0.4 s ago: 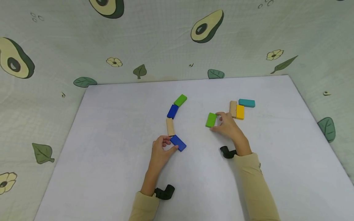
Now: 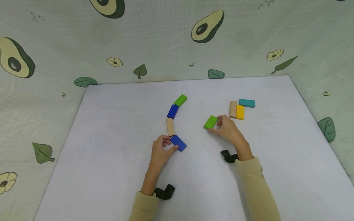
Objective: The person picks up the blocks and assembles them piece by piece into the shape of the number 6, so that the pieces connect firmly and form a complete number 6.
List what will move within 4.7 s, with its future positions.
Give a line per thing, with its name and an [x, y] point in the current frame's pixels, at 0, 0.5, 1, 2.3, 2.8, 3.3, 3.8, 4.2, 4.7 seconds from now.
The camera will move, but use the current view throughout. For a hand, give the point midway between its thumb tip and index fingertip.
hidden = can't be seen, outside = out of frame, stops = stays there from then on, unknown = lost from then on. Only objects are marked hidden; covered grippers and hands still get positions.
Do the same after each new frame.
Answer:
green block: [211, 123] [202, 137] [198, 143] [195, 147] stops
right hand: [215, 125] [207, 141] [202, 148] [201, 148] [201, 149] [201, 148] [218, 133] [240, 119] [246, 111]

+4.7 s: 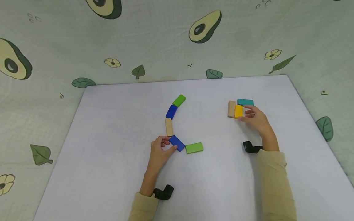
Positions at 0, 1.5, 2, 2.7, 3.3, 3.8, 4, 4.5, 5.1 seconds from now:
yellow block: [239, 112] [239, 112] [239, 115] [229, 125] [219, 130] [213, 133] [210, 135] [207, 135] [206, 135]
right hand: [244, 111] [243, 112] [244, 115] [234, 125] [223, 132] [217, 135] [214, 136] [211, 136] [210, 135]

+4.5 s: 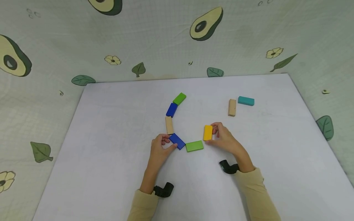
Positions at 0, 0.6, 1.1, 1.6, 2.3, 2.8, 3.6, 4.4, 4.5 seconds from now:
left hand: [174, 142] [174, 143] [174, 143] [173, 142] [166, 135] [163, 116] [169, 108] stops
right hand: [211, 134] [210, 134] [209, 134] [212, 130] [233, 117] [254, 100] [252, 99] stops

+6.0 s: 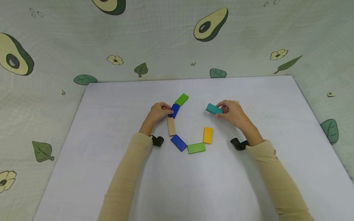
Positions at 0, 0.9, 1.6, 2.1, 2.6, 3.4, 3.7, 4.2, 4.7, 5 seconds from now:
teal block: [215, 110] [204, 119] [202, 121] stops
right hand: [219, 111] [207, 120] [206, 120] [206, 120] [211, 115] [239, 102] [241, 105] [240, 107] [239, 109] [236, 108]

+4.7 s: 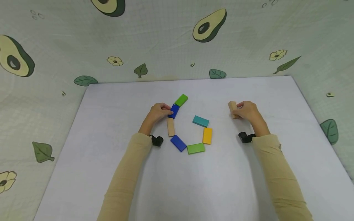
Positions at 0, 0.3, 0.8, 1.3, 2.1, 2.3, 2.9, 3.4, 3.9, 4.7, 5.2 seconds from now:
plain wooden block: [233, 109] [231, 108] [216, 105] [198, 109] [184, 115] [184, 117] stops
right hand: [238, 109] [236, 108] [220, 106] [202, 108] [186, 115] [185, 116] [188, 117] [188, 117] [188, 116] [206, 122] [205, 122]

